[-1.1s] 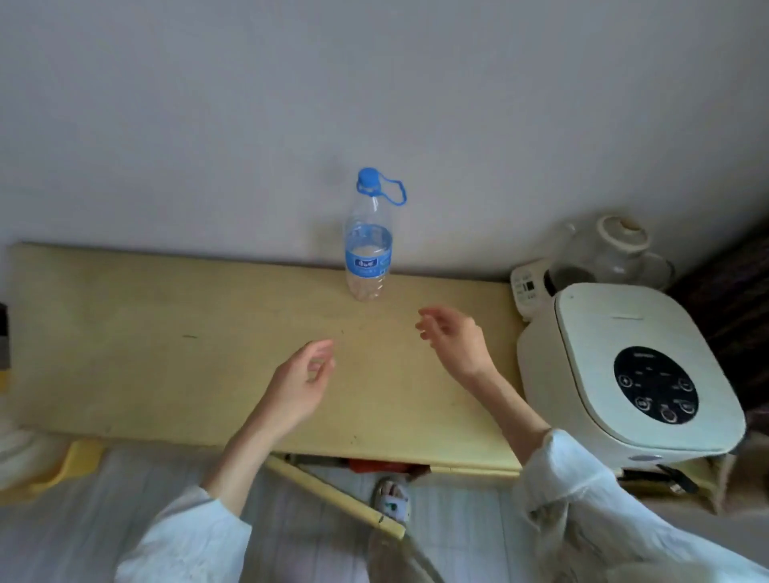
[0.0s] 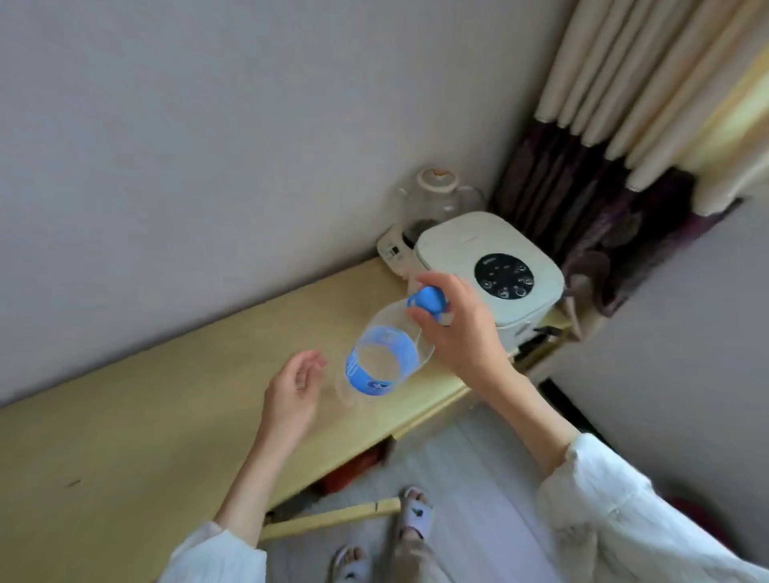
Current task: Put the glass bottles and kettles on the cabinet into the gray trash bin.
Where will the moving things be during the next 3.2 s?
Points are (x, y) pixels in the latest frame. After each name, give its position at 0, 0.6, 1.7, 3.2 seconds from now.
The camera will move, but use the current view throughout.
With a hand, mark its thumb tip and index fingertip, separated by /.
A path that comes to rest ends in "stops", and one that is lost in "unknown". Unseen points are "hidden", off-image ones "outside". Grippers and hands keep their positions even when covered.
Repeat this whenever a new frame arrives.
clear plastic water bottle with blue cap and label: (387, 350) outside outside outside
left hand: (320, 367)/(327, 352) (721, 550)/(761, 556) (714, 580)/(714, 575) outside
right hand: (410, 308)/(415, 281) outside outside outside

